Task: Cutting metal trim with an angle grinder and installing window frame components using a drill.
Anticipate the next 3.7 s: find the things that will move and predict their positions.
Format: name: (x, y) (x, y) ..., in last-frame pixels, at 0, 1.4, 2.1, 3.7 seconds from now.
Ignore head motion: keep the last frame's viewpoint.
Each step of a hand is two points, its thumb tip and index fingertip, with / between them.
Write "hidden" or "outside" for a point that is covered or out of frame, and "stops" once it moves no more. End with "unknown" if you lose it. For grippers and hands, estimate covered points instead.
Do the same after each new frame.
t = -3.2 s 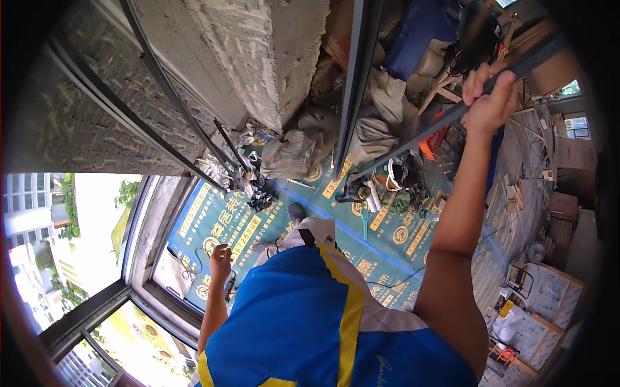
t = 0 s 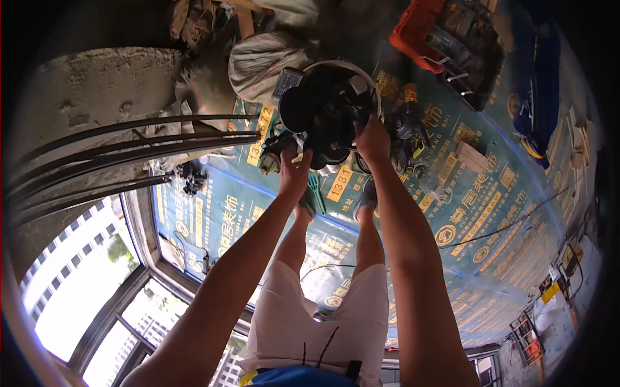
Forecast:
blue and black cordless drill: (341, 121) (354, 166) (366, 269) (97, 284)
left hand: (315, 156)/(304, 152) (364, 189)/(343, 162) (340, 288)/(338, 270) (207, 298)/(214, 298)
right hand: (362, 128)/(377, 120) (377, 184)/(393, 158) (374, 289)/(362, 258) (102, 288)/(102, 286)

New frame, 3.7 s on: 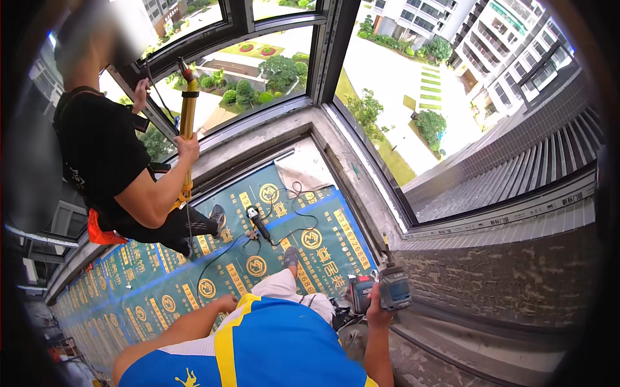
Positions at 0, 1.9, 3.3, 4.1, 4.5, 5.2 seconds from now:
blue and black cordless drill: (385, 289) (327, 114) stops
left hand: (242, 304)/(237, 306) (293, 40)/(299, 39) (319, 52)/(315, 45) (307, 48)/(306, 44) (317, 57)/(316, 51) (323, 56)/(325, 51)
right hand: (373, 290)/(371, 294) (329, 109)/(324, 111) stops

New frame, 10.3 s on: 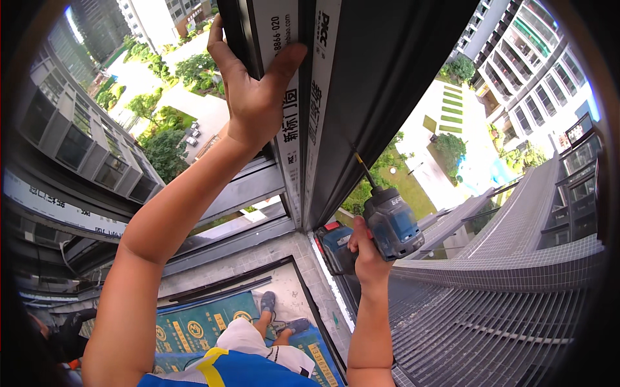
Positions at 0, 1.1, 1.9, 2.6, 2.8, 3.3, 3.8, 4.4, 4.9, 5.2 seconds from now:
blue and black cordless drill: (380, 232) (393, 317) (581, 271) hidden hidden hidden hidden hidden hidden hidden
left hand: (294, 48)/(234, 16) (318, 26)/(232, 4) outside outside unknown
right hand: (357, 221)/(358, 230) (375, 315)/(382, 303) (578, 251)/(561, 201) unknown

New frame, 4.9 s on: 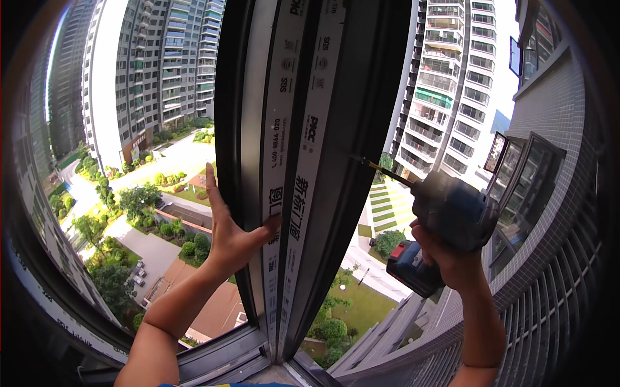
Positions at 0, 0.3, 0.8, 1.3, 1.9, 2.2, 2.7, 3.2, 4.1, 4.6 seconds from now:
blue and black cordless drill: (448, 227) (452, 230) (441, 224) (484, 220) outside outside outside outside outside outside
left hand: (279, 222)/(213, 165) (276, 224)/(215, 166) (272, 226)/(214, 168) (276, 221)/(212, 160) (292, 58)/(211, 40) (291, 61)/(206, 42) unknown
right hand: (414, 239)/(422, 222) (419, 255)/(412, 236) (407, 240)/(405, 221) (451, 230)/(458, 206) outside outside outside outside outside unknown

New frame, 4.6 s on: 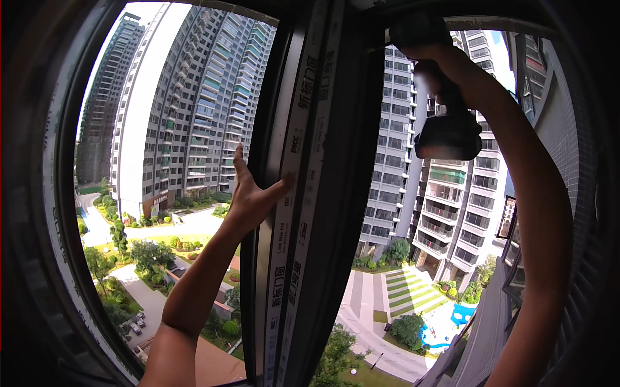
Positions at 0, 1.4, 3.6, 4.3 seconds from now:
left hand: (295, 180)/(236, 150) (292, 180)/(242, 147) outside unknown
right hand: (401, 46)/(415, 64) (402, 70)/(414, 79) unknown

